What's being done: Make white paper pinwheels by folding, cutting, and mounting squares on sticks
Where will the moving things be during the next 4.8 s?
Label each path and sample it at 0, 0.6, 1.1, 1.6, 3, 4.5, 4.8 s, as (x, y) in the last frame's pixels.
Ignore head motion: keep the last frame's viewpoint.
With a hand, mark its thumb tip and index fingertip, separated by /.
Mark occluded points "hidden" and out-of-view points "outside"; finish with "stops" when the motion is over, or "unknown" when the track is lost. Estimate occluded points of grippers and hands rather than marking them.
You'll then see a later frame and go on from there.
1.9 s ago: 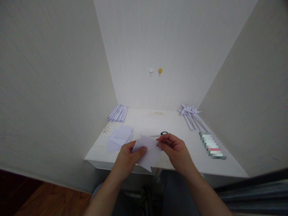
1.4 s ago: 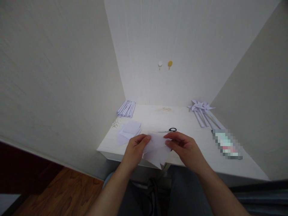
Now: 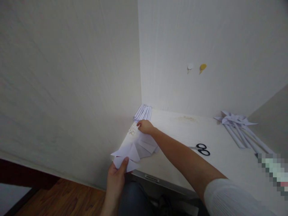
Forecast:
white paper square with diagonal cuts: (127, 156) (127, 153) (126, 152) (148, 159) (229, 154) (260, 175) (257, 174)
short cotton swab pin: hidden hidden hidden (164, 151) hidden (241, 146) (287, 141)
left hand: (129, 157)/(127, 156) (128, 154)/(128, 155) (126, 152)/(126, 152) (149, 162)/(146, 155) (224, 132)/(221, 134) (250, 151)/(247, 151) (248, 145)/(238, 147)
right hand: (135, 127)/(136, 125) (134, 129)/(134, 126) (135, 125)/(136, 122) (167, 149)/(162, 149) (227, 132)/(220, 133) (242, 148)/(241, 151) outside/(283, 142)

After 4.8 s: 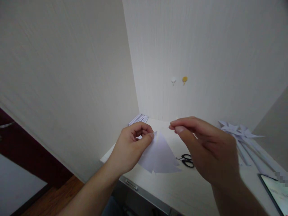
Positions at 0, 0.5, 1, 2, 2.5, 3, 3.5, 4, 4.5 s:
white paper square with diagonal cuts: (158, 155) (156, 164) (158, 170) (158, 172) (159, 171) (158, 172) (158, 174) (157, 171) (158, 176)
short cotton swab pin: (171, 128) (160, 137) (160, 138) (157, 139) (161, 137) (159, 138) (157, 138) (157, 139) (157, 142)
left hand: (156, 133)/(154, 136) (157, 135)/(156, 137) (160, 137)/(157, 139) (157, 138)/(156, 138) (156, 137)/(160, 138) (158, 137)/(159, 137) (159, 138)/(158, 139) (155, 141)/(159, 141) (155, 142)/(162, 142)
right hand: (177, 129)/(169, 128) (162, 140)/(159, 140) (162, 140)/(159, 142) (161, 141)/(159, 144) (162, 141)/(160, 143) (159, 140)/(159, 142) (159, 140)/(159, 143) (158, 142)/(162, 140) (159, 143)/(164, 144)

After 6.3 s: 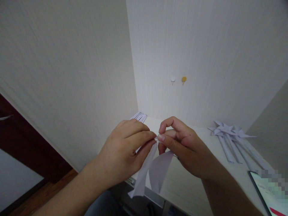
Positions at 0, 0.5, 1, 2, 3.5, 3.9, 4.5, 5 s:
white paper square with diagonal cuts: (152, 168) (154, 165) (150, 166) (187, 140) (179, 116) (175, 119) stops
short cotton swab pin: (157, 139) (156, 140) (153, 139) (182, 122) (185, 103) (183, 106) stops
left hand: (153, 141)/(158, 140) (152, 141)/(159, 142) (148, 140)/(154, 141) (179, 124)/(181, 124) (179, 105)/(181, 108) (180, 104)/(181, 110) (178, 103)/(178, 103) (179, 103)/(180, 104)
right hand: (158, 135)/(160, 135) (158, 136)/(160, 135) (156, 141)/(156, 142) (184, 124)/(184, 118) (187, 105)/(188, 104) (184, 106)/(186, 106) stops

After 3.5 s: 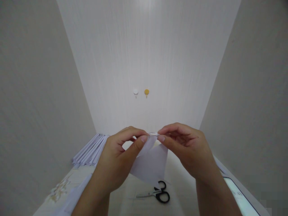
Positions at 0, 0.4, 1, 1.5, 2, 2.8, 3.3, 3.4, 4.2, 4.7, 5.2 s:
white paper square with diagonal cuts: (149, 160) (145, 175) (145, 177) (144, 177) (145, 177) (146, 178) (150, 178) (151, 178) (150, 178) (149, 176) (148, 171)
short cotton swab pin: (154, 134) (153, 141) (153, 140) (154, 142) (156, 142) (156, 143) (157, 141) (157, 141) (157, 142) (157, 141) (154, 139)
left hand: (147, 138)/(150, 141) (149, 140)/(151, 148) (145, 140)/(145, 140) (146, 142)/(149, 143) (149, 142)/(151, 142) (149, 142)/(152, 142) (149, 146)/(149, 144) (148, 146)/(150, 145) (151, 147)/(151, 145) (150, 143)/(151, 142) (147, 141)/(147, 143)
right hand: (158, 137)/(158, 135) (155, 141)/(157, 140) (154, 140)/(155, 138) (155, 141)/(156, 140) (158, 143)/(157, 141) (155, 143)/(157, 142) (157, 141)/(157, 140) (157, 140)/(158, 140) (157, 142)/(158, 142) (159, 141)/(159, 142) (156, 138)/(159, 138)

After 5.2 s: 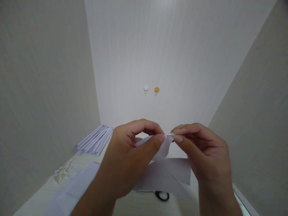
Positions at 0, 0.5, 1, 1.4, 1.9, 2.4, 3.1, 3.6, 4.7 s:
white paper square with diagonal cuts: (164, 167) (163, 172) (165, 171) (163, 171) (162, 173) (161, 174) stops
short cotton swab pin: (171, 135) (170, 137) (170, 136) (171, 136) (171, 136) (172, 136) (172, 138) (172, 139) (172, 141)
left hand: (166, 136)/(164, 138) (165, 134)/(163, 135) (165, 134)/(165, 136) (164, 136)/(162, 135) (165, 137)/(161, 136) (164, 134)/(162, 133) (163, 136)/(162, 134) (170, 135)/(165, 134) (172, 138)/(168, 138)
right hand: (173, 135)/(177, 135) (174, 140)/(177, 140) (176, 140)/(177, 142) (178, 138)/(179, 138) (178, 139)/(179, 138) (178, 139)/(180, 139) (173, 139)/(177, 139) (174, 139)/(177, 139) (174, 142)/(177, 142)

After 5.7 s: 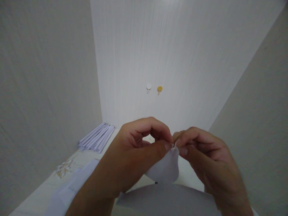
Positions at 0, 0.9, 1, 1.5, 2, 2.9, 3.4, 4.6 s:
white paper square with diagonal cuts: (164, 186) (165, 184) (164, 183) (160, 180) (152, 187) (153, 140) (153, 149) (155, 159)
short cotton swab pin: (175, 146) (172, 145) (172, 145) (172, 146) (169, 159) (167, 137) (164, 142) (165, 144)
left hand: (175, 142)/(171, 142) (172, 146)/(172, 146) (171, 146)/(173, 146) (168, 144)/(169, 137) (175, 157)/(167, 141) (151, 127)/(148, 121) (151, 127)/(151, 131) (158, 141)/(163, 145)
right hand: (176, 146)/(178, 147) (176, 145)/(179, 143) (176, 145)/(180, 143) (176, 145)/(179, 143) (170, 155)/(167, 150) (172, 137)/(171, 136) (168, 141)/(165, 142) (169, 141)/(167, 142)

